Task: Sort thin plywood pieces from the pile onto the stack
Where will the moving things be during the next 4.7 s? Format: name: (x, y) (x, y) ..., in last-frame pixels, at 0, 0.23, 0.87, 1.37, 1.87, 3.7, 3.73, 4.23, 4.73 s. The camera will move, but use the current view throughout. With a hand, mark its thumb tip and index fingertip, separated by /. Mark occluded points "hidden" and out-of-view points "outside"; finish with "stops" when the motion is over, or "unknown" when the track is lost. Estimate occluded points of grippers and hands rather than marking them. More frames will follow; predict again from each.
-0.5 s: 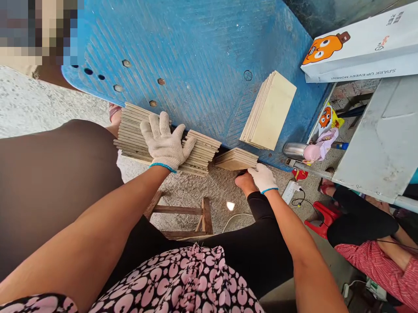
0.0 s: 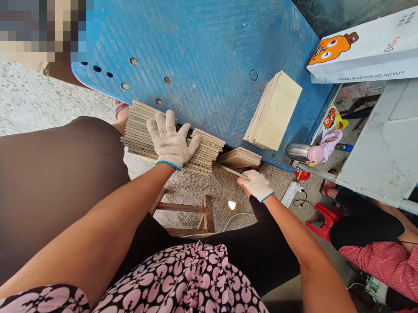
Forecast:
thin rectangular plywood piece: (234, 170) (232, 173) (227, 164) (232, 168) (297, 130) (280, 113) stops

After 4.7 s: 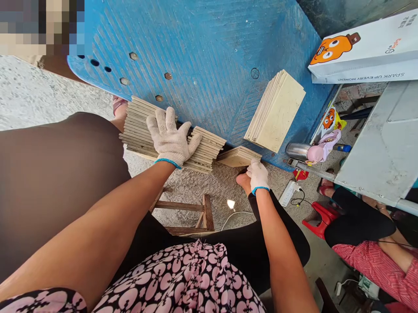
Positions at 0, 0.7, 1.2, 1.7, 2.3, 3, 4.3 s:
thin rectangular plywood piece: (238, 159) (235, 166) (232, 171) (252, 163) (289, 148) (285, 111) (279, 102)
right hand: (253, 160)/(251, 162) (250, 163)/(251, 168) (238, 177)/(239, 173) unknown

